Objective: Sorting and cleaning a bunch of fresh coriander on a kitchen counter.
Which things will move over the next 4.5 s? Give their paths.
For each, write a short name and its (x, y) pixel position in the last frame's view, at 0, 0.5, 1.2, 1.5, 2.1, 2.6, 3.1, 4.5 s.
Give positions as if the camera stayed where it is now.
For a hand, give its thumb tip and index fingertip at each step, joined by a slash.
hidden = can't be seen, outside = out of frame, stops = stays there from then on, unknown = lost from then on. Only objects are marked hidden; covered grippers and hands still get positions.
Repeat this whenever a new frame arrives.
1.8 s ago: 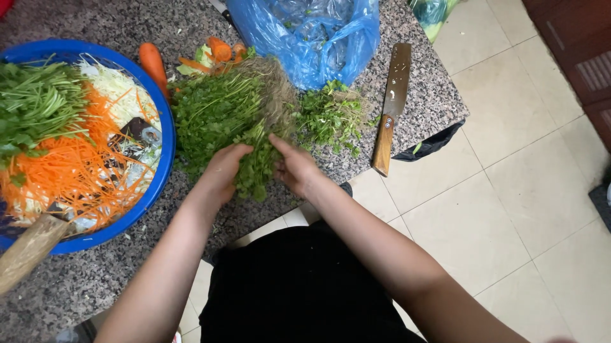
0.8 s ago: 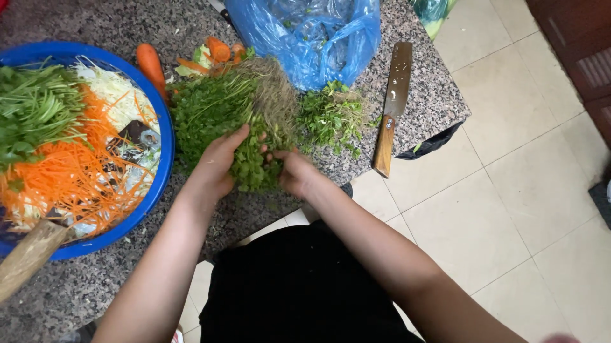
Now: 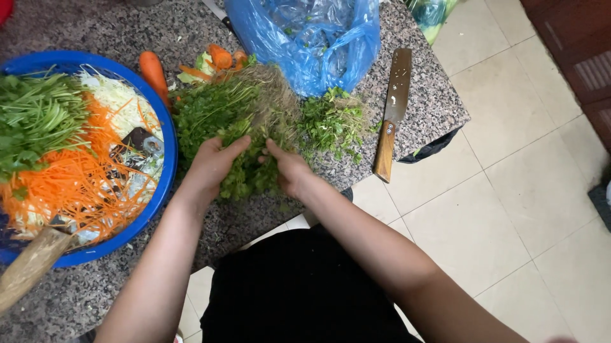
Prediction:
small bunch of coriander with roots: (246, 154) (231, 139) (271, 143) (313, 143) (352, 147) (353, 148) (360, 144) (364, 150)
left hand: (246, 140)/(245, 138) (226, 129)/(236, 124) (266, 138)/(271, 129) (312, 145)/(310, 142) (338, 136)/(346, 145) (344, 135)/(350, 133) (357, 138)/(360, 134) (351, 134)/(353, 137)
right hand: (268, 140)/(262, 153) (277, 142)/(266, 148) (300, 154)/(295, 151) (325, 145)/(326, 137) (376, 145)/(367, 143) (372, 150)/(366, 141) (365, 152)/(363, 147) (368, 151)/(356, 147)

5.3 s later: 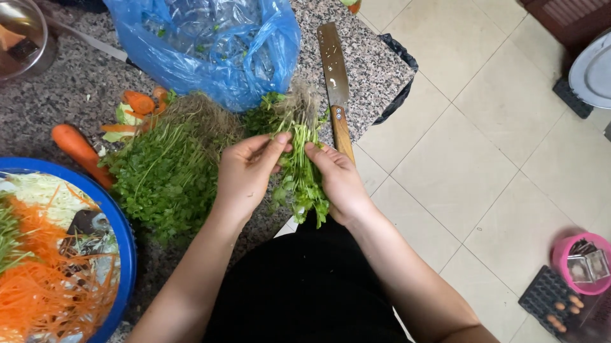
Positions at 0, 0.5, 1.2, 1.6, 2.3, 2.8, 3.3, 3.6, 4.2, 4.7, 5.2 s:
small bunch of coriander with roots: (302, 155) (306, 152) (305, 155) (299, 152) (287, 145) (289, 149) (286, 155) (281, 154) (277, 154) (261, 148) (270, 146)
left hand: (281, 139)/(288, 138) (277, 140)/(287, 137) (285, 145)/(287, 148) (291, 151)/(293, 147) (293, 144)/(299, 138) (295, 159)/(282, 141) (286, 155)/(293, 141) (291, 159)/(292, 144) (289, 154)/(290, 137) (273, 142)/(272, 135) (279, 142)/(280, 131)
right hand: (311, 147)/(298, 150) (316, 143)/(302, 140) (316, 140)/(302, 141) (306, 145)/(294, 143) (305, 159)/(292, 133) (294, 146)/(302, 145) (308, 145)/(306, 148) (304, 151)/(300, 148) (303, 150)/(300, 149) (341, 137)/(340, 140) (294, 163)/(297, 162)

